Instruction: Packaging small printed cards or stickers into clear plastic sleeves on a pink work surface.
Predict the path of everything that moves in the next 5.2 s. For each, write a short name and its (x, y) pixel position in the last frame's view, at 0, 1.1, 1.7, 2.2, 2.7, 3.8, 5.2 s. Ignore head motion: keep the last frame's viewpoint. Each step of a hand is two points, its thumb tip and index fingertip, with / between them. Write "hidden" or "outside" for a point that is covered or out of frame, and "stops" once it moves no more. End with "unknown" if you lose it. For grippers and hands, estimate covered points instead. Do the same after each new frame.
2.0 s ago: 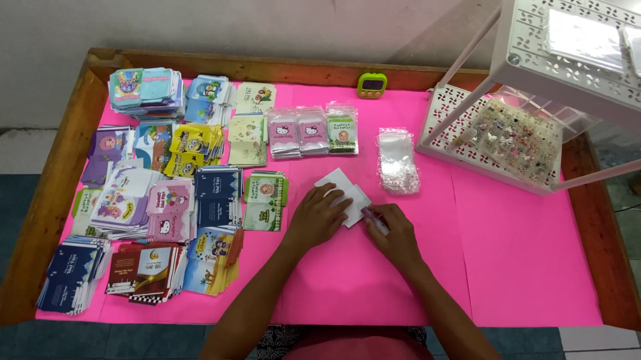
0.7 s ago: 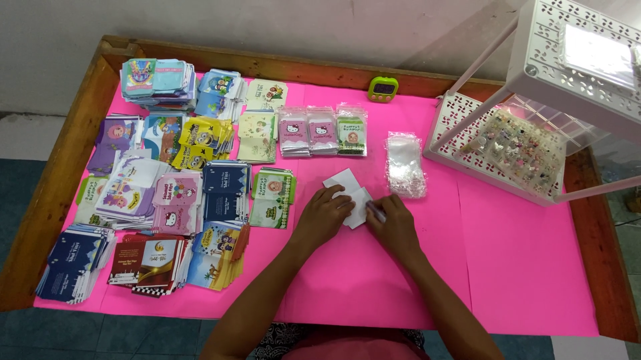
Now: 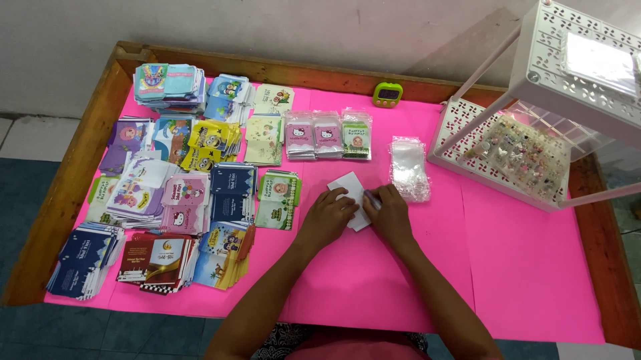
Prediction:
small translucent glue stick: (373, 200) (367, 231) (372, 197) (371, 197) (366, 233) (370, 198) (375, 223)
left hand: (353, 214)/(355, 209) (353, 213)/(355, 209) (352, 214)/(355, 208) (352, 214)/(356, 207) (352, 214)/(354, 192) (352, 214)/(356, 202) (351, 213)/(355, 208)
right hand: (364, 199)/(371, 195) (359, 232)/(364, 225) (364, 197)/(370, 193) (362, 197)/(369, 193) (358, 234)/(363, 227) (363, 198)/(370, 194) (368, 224)/(376, 221)

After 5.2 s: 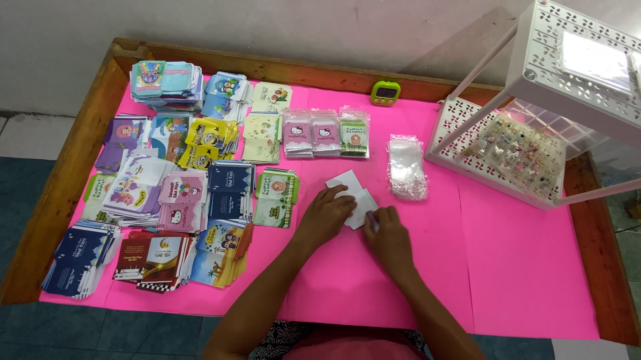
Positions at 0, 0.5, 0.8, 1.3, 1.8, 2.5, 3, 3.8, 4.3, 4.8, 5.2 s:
small translucent glue stick: (374, 221) (371, 197) (377, 207) (375, 206) (373, 223) (370, 199) (369, 198) (380, 217) (377, 210) (376, 211) (367, 231)
right hand: (367, 222)/(375, 219) (362, 197)/(370, 194) (368, 209)/(378, 204) (367, 207)/(376, 202) (366, 223)/(373, 219) (362, 198)/(369, 195) (363, 199)/(370, 196) (373, 219)/(381, 215) (368, 211)/(378, 209) (370, 212)/(379, 210) (359, 231)/(365, 225)

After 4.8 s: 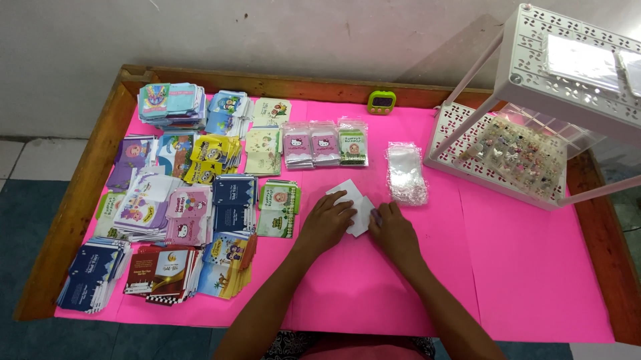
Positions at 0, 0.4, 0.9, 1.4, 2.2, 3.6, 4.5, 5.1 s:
small translucent glue stick: (378, 218) (370, 238) (374, 241) (452, 191) (446, 194) stops
left hand: (351, 221)/(353, 213) (352, 220)/(354, 213) (349, 220)/(359, 212) (360, 250)/(359, 215) (349, 228)/(357, 215) (340, 233)/(357, 215) (341, 233)/(356, 214) (347, 232)/(357, 215)
right hand: (372, 219)/(381, 216) (362, 238)/(367, 232) (361, 241)/(364, 234) (441, 193)/(451, 186) (363, 231)/(367, 245) (387, 229)/(392, 236) (361, 235)/(371, 242) (375, 232)/(382, 240)

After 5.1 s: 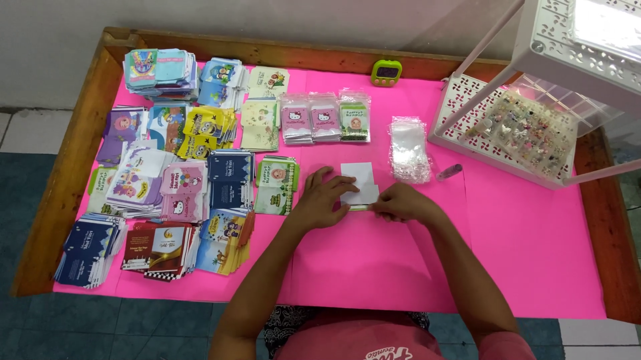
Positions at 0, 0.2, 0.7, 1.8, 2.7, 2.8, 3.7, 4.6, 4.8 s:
green and white printed paper envelope: (358, 187) (358, 186) (359, 187) (352, 197) (344, 201) stops
left hand: (345, 208)/(355, 192) (344, 208)/(355, 192) (344, 208)/(356, 189) (354, 198)/(352, 188) (361, 203)/(357, 193) (358, 203)/(354, 195) stops
right hand: (374, 209)/(381, 217) (352, 214)/(360, 221) (383, 209)/(391, 216) (368, 199)/(369, 179) (372, 187)/(376, 194) (365, 186)/(367, 200) (374, 199)/(381, 209) (375, 202)/(382, 211) (367, 192)/(374, 203)

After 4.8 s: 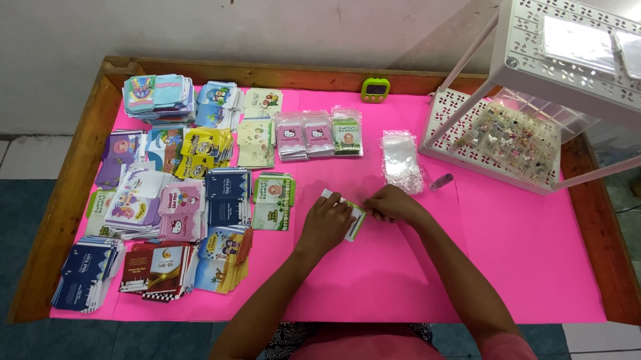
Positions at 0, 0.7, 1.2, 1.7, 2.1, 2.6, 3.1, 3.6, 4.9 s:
green and white printed paper envelope: (343, 214) (342, 214) (342, 213) (341, 214) (340, 206) (378, 178) (373, 177) (369, 177) (364, 184)
left hand: (353, 218)/(349, 210) (353, 220)/(353, 206) (355, 216)/(354, 208) (353, 210)/(355, 205) (354, 201)/(359, 192) (357, 196)/(353, 190) (352, 195)/(351, 196) (355, 192)/(353, 194) (359, 196)/(360, 190)
right hand: (364, 205)/(371, 216) (366, 212)/(374, 219) (362, 216)/(365, 209) (359, 220)/(365, 211) (360, 210)/(358, 202) (355, 199)/(360, 207) (356, 192)/(357, 201) (359, 186)/(354, 206) (367, 189)/(365, 188)

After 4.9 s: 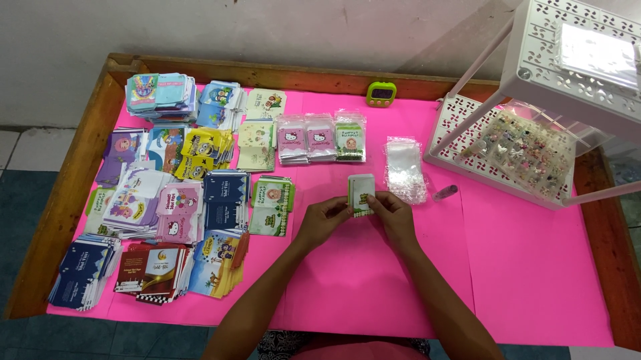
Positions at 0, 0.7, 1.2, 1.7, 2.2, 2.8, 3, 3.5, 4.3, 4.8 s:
green and white printed paper envelope: (362, 194) (356, 193) (353, 192) (353, 193) (359, 202) (351, 230) (350, 231) (325, 202) (351, 229) (355, 232)
left hand: (355, 206)/(357, 199) (347, 203)/(347, 201) (344, 200)/(343, 198) (343, 201)/(343, 199) (352, 209)/(350, 204) (349, 210)/(351, 207) (348, 208)/(349, 207) (315, 184)/(318, 184) (350, 207)/(352, 202) (351, 211)/(354, 209)
right hand: (364, 199)/(363, 197) (363, 201)/(364, 204) (361, 200)/(364, 202) (364, 201)/(364, 203) (371, 195)/(366, 196) (356, 214)/(352, 218) (357, 216)/(355, 223) (360, 222)/(361, 231) (354, 211)/(349, 212) (357, 214)/(354, 219)

